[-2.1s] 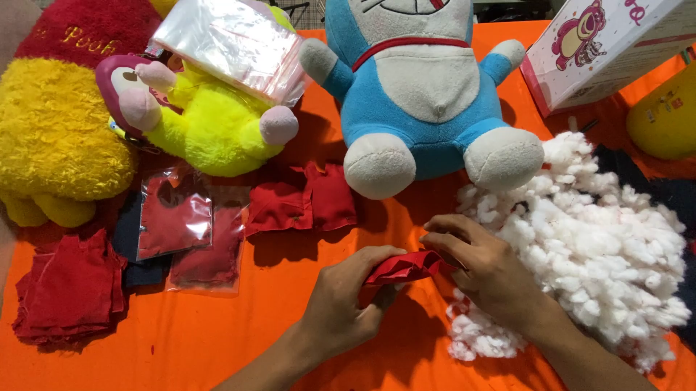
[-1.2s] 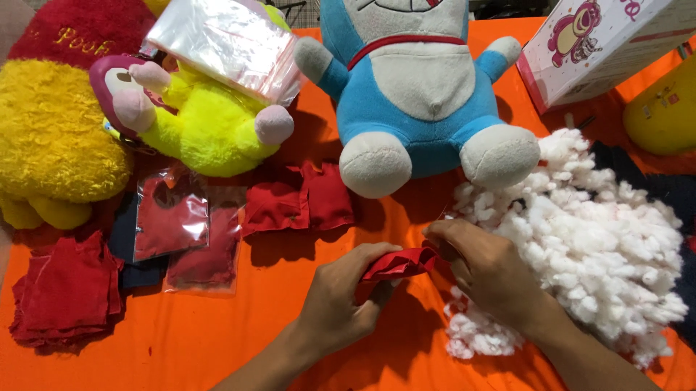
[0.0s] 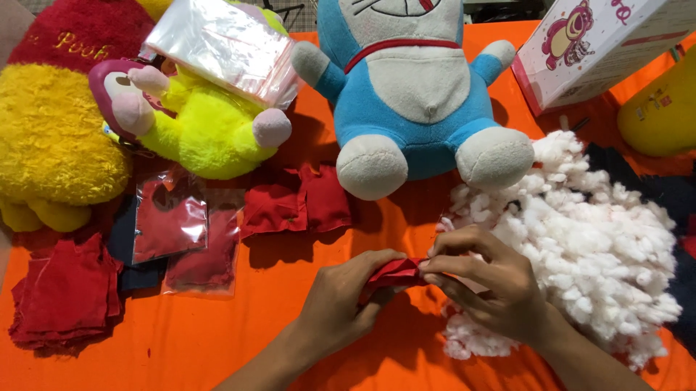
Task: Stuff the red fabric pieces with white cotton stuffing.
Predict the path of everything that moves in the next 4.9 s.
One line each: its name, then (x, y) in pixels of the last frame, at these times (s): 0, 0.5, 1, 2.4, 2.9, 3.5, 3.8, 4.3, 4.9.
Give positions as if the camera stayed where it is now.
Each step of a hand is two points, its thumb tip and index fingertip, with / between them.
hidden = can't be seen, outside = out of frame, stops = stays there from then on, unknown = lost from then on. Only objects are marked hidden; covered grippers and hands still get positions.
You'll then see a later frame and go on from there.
right hand: (432, 276)/(423, 263) (428, 286)/(427, 275) (434, 291)/(419, 288) (416, 291)/(415, 274) (427, 284)/(421, 270) (428, 289)/(417, 270) (411, 301)/(405, 288) (435, 293)/(426, 287) (418, 281)/(420, 265)

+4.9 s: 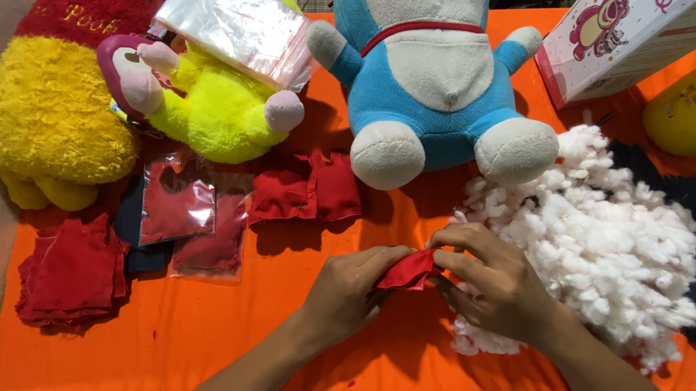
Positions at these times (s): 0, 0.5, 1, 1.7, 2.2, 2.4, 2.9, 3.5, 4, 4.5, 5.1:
right hand: (429, 276)/(433, 259) (433, 275)/(437, 262) (439, 284)/(431, 282) (427, 294)/(415, 282) (422, 299)/(417, 290) (423, 299)/(419, 291) (426, 296)/(431, 294) (431, 289)/(425, 280) (432, 296)/(420, 282) (421, 275)/(433, 270) (438, 254)/(423, 239)

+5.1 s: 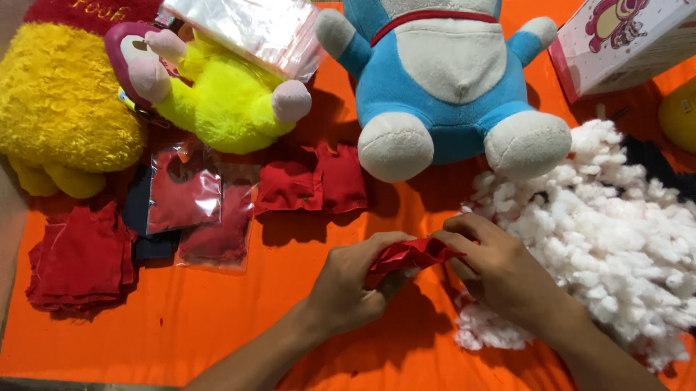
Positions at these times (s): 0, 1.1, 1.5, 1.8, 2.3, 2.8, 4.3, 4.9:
left hand: (415, 272)/(414, 240) (413, 275)/(425, 248) (411, 277)/(422, 256) (410, 271)/(421, 254) stops
right hand: (447, 252)/(433, 235) (437, 282)/(432, 273) (428, 293)/(431, 281) (483, 253)/(473, 242) (449, 245)/(446, 230) (450, 256)/(436, 233) (454, 267)/(453, 248) (451, 273)/(450, 254)

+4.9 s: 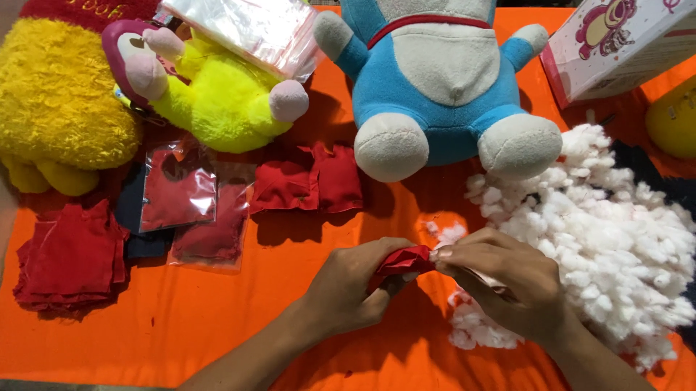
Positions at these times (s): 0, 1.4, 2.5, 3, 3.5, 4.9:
red fabric pouch: (403, 262) (407, 266) (408, 271) (411, 274) (408, 276) (411, 271)
left hand: (407, 277)/(413, 250) (408, 280)/(413, 249) (417, 282)/(419, 254) (419, 286)/(421, 266) (412, 287)/(418, 274) (398, 276)/(426, 254)
right hand: (444, 273)/(444, 254) (439, 282)/(431, 268) (434, 284)/(440, 268) (441, 286)/(437, 268) (443, 291)/(428, 282) (440, 287)/(435, 264)

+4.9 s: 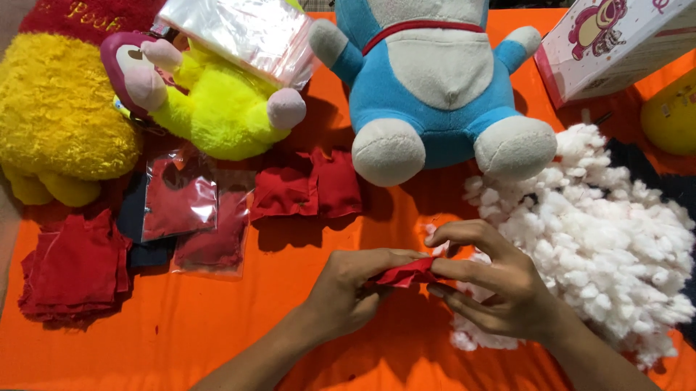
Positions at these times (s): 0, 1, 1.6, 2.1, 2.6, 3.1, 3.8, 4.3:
red fabric pouch: (406, 274) (408, 272) (404, 272) (407, 270) (407, 271) (416, 270) (425, 260) (425, 263)
left hand: (393, 278)/(421, 256) (403, 276)/(418, 264) (415, 285)/(420, 269) (405, 282)/(413, 275) (408, 281)/(421, 261) (413, 280)/(424, 253) (418, 277)/(416, 258) (419, 275)/(413, 259)
right hand: (435, 289)/(429, 266) (435, 285)/(430, 259) (442, 291)/(427, 267) (437, 288)/(427, 280) (431, 281)/(430, 265) (425, 291)/(435, 249) (440, 275)/(439, 250) (431, 282)/(427, 255)

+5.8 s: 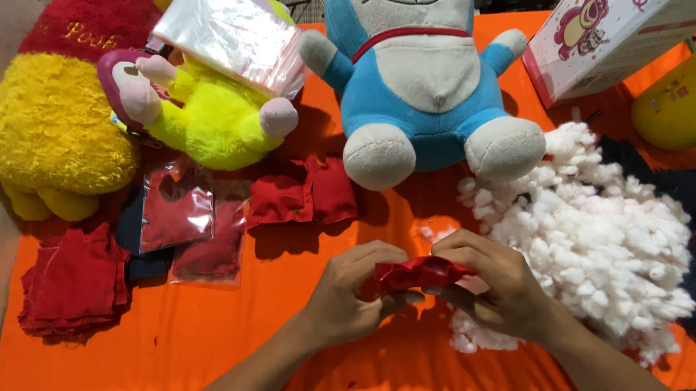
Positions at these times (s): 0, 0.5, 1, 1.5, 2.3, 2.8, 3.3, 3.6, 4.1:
red fabric pouch: (420, 274) (414, 274) (415, 270) (403, 276) (402, 270) (401, 272) (401, 271) (408, 273) (407, 273)
left hand: (423, 303)/(412, 269) (416, 288)/(414, 265) (410, 278)/(415, 264) (413, 281)/(419, 274) (406, 274)/(411, 260) (405, 275)/(414, 265) (406, 276)/(411, 268) (400, 271)/(407, 267) (400, 271)/(407, 268)
right hand: (432, 287)/(431, 265) (428, 292)/(428, 264) (432, 277)/(445, 246) (425, 287)/(424, 276) (419, 290)/(423, 267) (430, 292)/(422, 265) (432, 291)/(422, 268) (433, 261)/(429, 239) (437, 261)/(436, 253)

